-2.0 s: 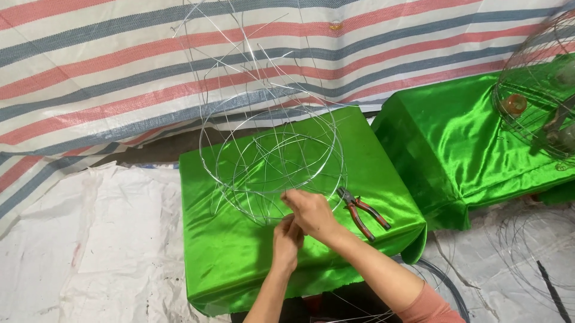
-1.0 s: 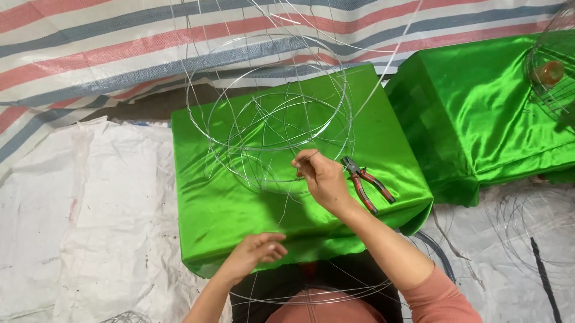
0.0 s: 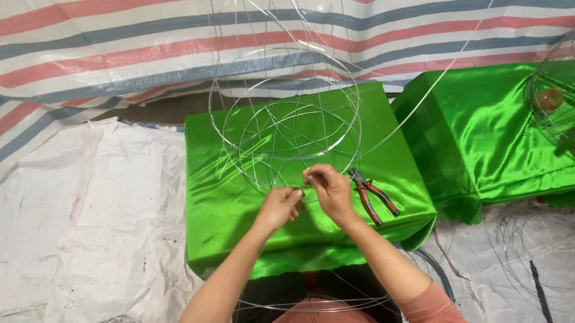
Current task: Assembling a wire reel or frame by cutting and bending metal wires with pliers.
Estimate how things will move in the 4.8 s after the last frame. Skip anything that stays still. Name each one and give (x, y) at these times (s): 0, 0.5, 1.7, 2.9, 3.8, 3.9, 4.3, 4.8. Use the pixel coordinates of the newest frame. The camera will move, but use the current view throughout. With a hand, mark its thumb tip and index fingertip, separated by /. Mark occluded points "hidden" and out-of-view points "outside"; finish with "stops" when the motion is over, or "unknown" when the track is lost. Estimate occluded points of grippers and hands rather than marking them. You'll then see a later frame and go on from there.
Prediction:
long metal wire strand: (310, 185) (300, 207) (293, 197) (293, 192) (296, 195) (296, 195) (295, 198) (300, 191)
round wire cage frame: (287, 118) (288, 120) (288, 119) (290, 116) (293, 119) (293, 119) (289, 122) (302, 116)
left hand: (299, 193)/(302, 199) (299, 201)/(304, 205) (281, 185)/(290, 192) (283, 161)/(300, 194) (295, 187)/(284, 185) (295, 188)/(287, 179) (291, 191)/(292, 187) (296, 196)/(300, 191)
right hand: (310, 175)/(309, 173) (302, 222)/(302, 215) (298, 203)/(294, 201) (297, 194)/(297, 195) (300, 201)/(302, 202) (299, 202)/(301, 203) (296, 203)/(301, 206) (297, 197)/(301, 196)

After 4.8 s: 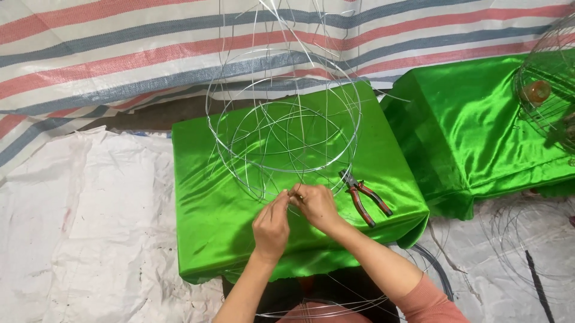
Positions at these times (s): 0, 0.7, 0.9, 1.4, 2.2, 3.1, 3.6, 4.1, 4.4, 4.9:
red and black pliers: (361, 194) (361, 194) (361, 194) (361, 194) (361, 194) (361, 194) (361, 194) (358, 192) (382, 231) (306, 248)
long metal wire strand: (290, 196) (286, 196) (285, 198) (282, 208) (282, 212) (286, 208) (294, 209) (289, 212) (290, 214) (290, 217)
round wire cage frame: (286, 121) (284, 123) (282, 122) (279, 126) (278, 129) (274, 129) (277, 127) (274, 129) stops
left hand: (285, 201)/(289, 196) (280, 211)/(288, 198) (282, 218)/(287, 204) (282, 215)/(291, 225) (283, 229)/(289, 217) (282, 218)/(285, 206) (288, 218)/(293, 206) (292, 220)/(295, 208) (294, 221)/(301, 217) (298, 225)/(303, 224)
right hand: (288, 202)/(292, 200) (284, 192)/(286, 200) (281, 192)/(284, 202) (279, 198)/(285, 209) (277, 196)/(290, 212) (299, 204)/(292, 198) (317, 211)/(309, 205) (359, 204)/(367, 205) (376, 241)/(368, 234) (316, 277)/(292, 258)

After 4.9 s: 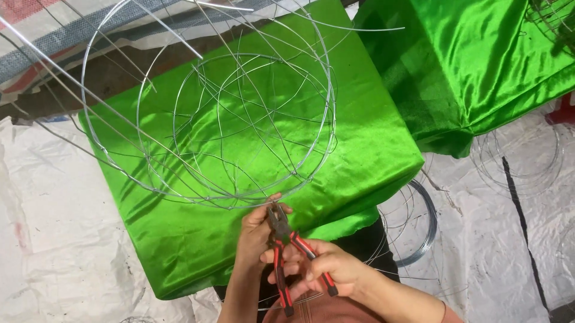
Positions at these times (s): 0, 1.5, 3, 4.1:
red and black pliers: (293, 251) (294, 250) (315, 196) (304, 198)
left hand: (279, 213)/(285, 211) (277, 216)/(285, 199) (268, 214)/(277, 206) (267, 216)/(274, 210)
right hand: (311, 282)/(280, 264) (305, 273)/(282, 257) (326, 214)/(314, 189) (309, 204)/(299, 176)

